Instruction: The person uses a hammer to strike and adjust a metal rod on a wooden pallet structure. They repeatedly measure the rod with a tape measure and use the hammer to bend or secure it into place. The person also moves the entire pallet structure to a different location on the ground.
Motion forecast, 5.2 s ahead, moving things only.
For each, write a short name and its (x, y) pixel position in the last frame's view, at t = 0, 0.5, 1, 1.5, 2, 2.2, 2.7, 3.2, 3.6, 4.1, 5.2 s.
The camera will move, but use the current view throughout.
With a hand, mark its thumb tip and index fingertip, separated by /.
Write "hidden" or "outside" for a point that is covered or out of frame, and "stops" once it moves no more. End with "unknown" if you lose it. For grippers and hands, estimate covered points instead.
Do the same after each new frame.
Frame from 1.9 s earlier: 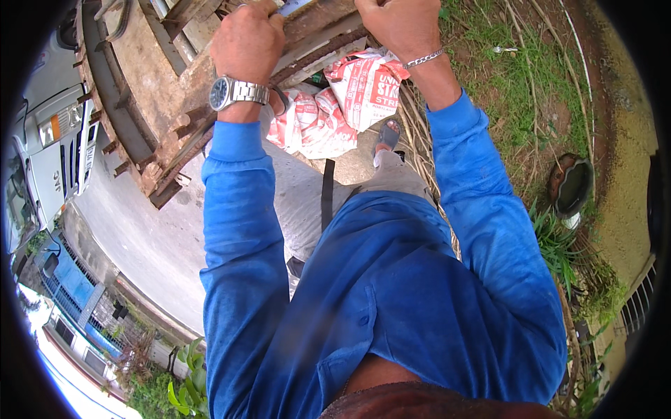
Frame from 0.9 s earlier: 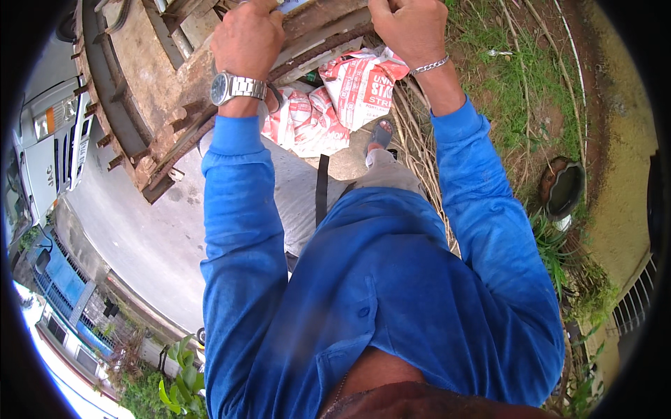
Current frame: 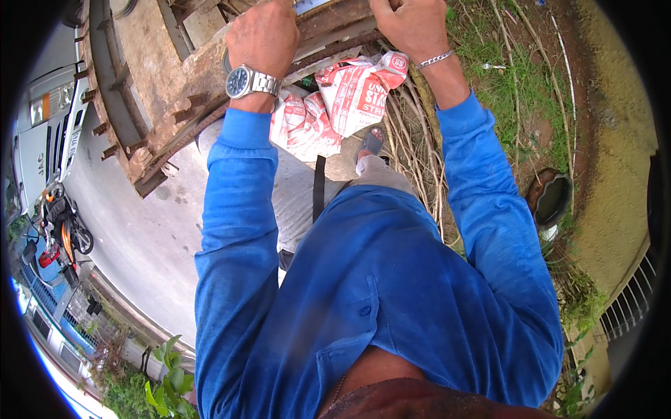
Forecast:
yellow and black tape measure: (283, 19) (285, 20) (279, 25) (280, 23) (284, 20) (286, 19) (282, 22) (280, 22) (278, 22) (278, 22) (226, 34)
left hand: (291, 11)/(285, 9) (295, 13)/(289, 6) (291, 13)/(284, 13) (298, 16)/(290, 15) (300, 21)/(293, 4) (295, 19)/(290, 13) (296, 21)/(288, 7) (297, 21)/(288, 8) (298, 21)/(288, 8) (298, 21)/(285, 9) (231, 27)/(222, 15)
right hand: outside outside outside outside outside outside outside outside outside outside/(380, 2) (369, 3)/(375, 0)

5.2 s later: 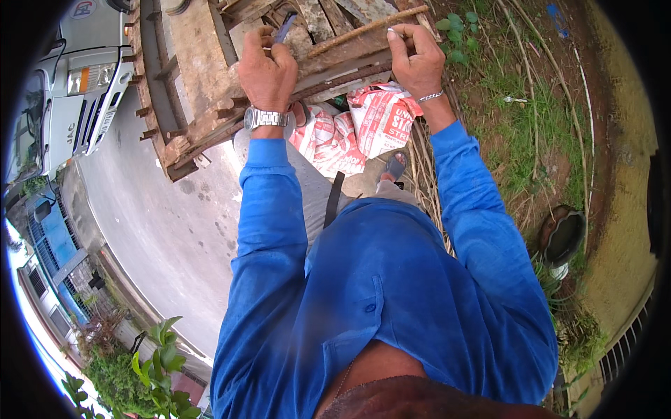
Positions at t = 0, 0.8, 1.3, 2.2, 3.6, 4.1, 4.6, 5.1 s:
yellow and black tape measure: (269, 49) (200, 9) (176, 38) hidden hidden hidden hidden hidden
short rusty rebar rod: (365, 30) (365, 30) (365, 30) (368, 30) (235, 101) (239, 104) stops
small white chalk piece: (391, 32) (391, 32) (234, 16) (191, 38) hidden hidden hidden hidden
left hand: (274, 44)/(267, 32) (205, 19)/(200, 13) (157, 20)/(147, 13) (356, 47)/(349, 36) (243, 118)/(239, 119) stops
right hand: (392, 34)/(398, 32) (398, 34)/(402, 31) (264, 12)/(266, 6) outside outside outside outside outside

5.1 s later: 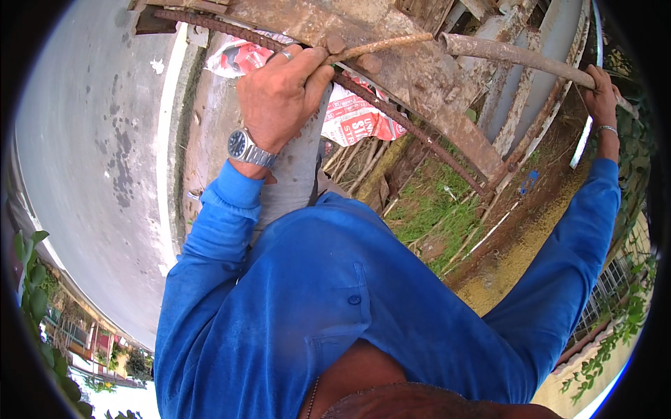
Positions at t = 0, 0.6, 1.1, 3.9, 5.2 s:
short rusty rebar rod: (348, 53) (355, 52) (342, 56) (336, 55) (353, 36)
long metal pipe: (540, 61) (521, 51) (494, 44) (480, 81) (426, 179)
left hand: (328, 68)/(323, 58) (325, 67)/(321, 56) (326, 67)/(321, 58) (307, 44)/(292, 38) (341, 14)/(336, 22)
right hand: (586, 78)/(587, 73) (574, 69)/(574, 58) (551, 58)/(555, 51) (542, 193)/(549, 186) (412, 285)/(417, 284)

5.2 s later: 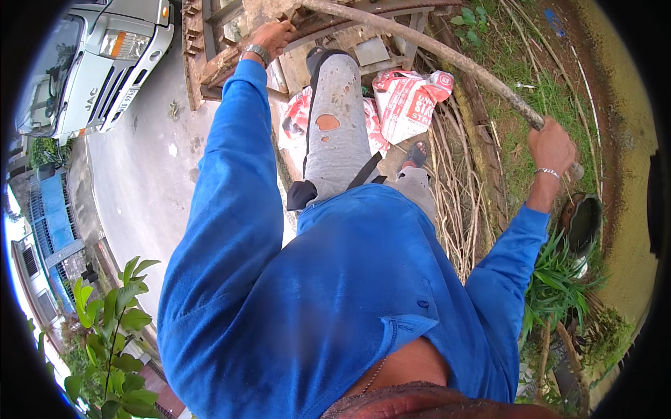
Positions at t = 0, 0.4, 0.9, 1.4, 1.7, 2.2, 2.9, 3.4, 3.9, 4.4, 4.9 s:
yellow and black tape measure: hidden hidden hidden hidden hidden hidden outside (258, 11) (269, 72) (370, 109) (397, 54)
short rusty rebar rod: (287, 15) (292, 20) (283, 16) (306, 34) (348, 34) outside outside stops
long metal pipe: (456, 58) (427, 69) (458, 47) outside outside outside outside stops
left hand: (290, 24)/(294, 29) (295, 30)/(298, 37) (288, 31)/(294, 36) (318, 43)/(328, 43) (359, 38)/(364, 39) outside outside outside (243, 68)/(258, 56) (379, 104)/(368, 88) (413, 53)/(400, 45)
right hand: (539, 131)/(544, 129) (513, 155)/(525, 156) (540, 130)/(550, 133) outside outside outside outside outside outside (383, 68)/(378, 77) (418, 53)/(418, 51)

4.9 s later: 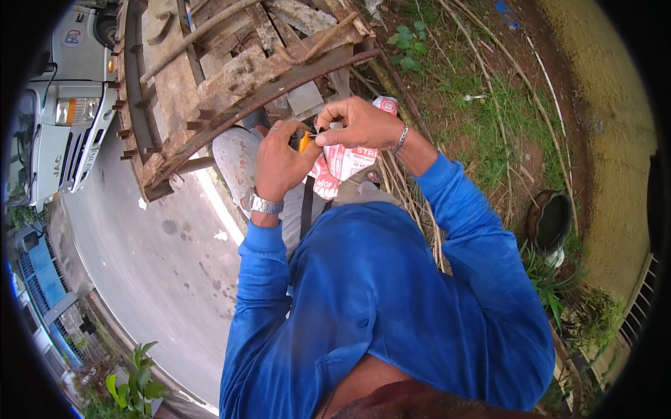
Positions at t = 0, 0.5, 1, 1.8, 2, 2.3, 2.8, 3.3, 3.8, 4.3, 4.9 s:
yellow and black tape measure: (303, 140) (253, 100) (260, 100) (271, 86) (281, 72) hidden hidden hidden hidden hidden hidden
left hand: (317, 142)/(304, 130) (260, 95)/(252, 87) (264, 97)/(261, 92) (272, 87)/(266, 85) (280, 76)/(276, 71) (302, 53)/(300, 50) (301, 51)/(296, 53) (301, 49)/(295, 52) (302, 48)/(299, 50) stops
right hand: (320, 144)/(322, 135) (353, 3)/(355, 8) (352, 12)/(353, 14) (350, 12)/(353, 17) (350, 12)/(355, 18) (349, 12)/(356, 18) (350, 10)/(357, 18) (378, 87)/(375, 84) (340, 40)/(340, 35) (336, 40)/(339, 39) (337, 41)/(340, 41)

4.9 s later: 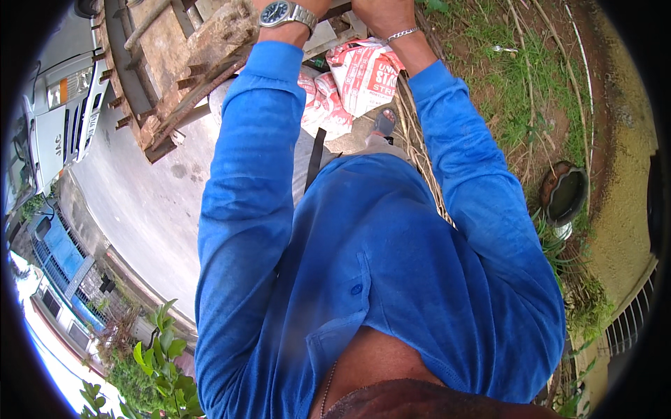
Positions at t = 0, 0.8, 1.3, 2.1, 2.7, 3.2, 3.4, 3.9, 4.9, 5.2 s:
yellow and black tape measure: hidden (297, 25) (314, 180) (140, 55) (136, 35) (134, 20) (133, 14) hidden hidden hidden
short rusty rebar rod: hidden outside outside outside outside outside outside (264, 33) (235, 83) (236, 84)
small white chalk piece: hidden (391, 58) (389, 114) (352, 109) (191, 31) (318, 86) (354, 115) (386, 118) (242, 55) (236, 58)
left hand: outside outside (320, 171)/(302, 143) (149, 49)/(120, 37) (126, 5)/outside (308, 19)/(300, 0) (315, 9)/outside (257, 45)/(262, 47) (239, 95)/(241, 91) (243, 92)/(243, 93)
right hand: outside (395, 63)/(397, 65) (390, 114)/(392, 116) (352, 109)/(354, 108) (195, 32)/(192, 25) (316, 91)/(320, 87) (358, 120)/(360, 116) (386, 119)/(388, 114) (245, 54)/(242, 48) (239, 58)/(238, 52)

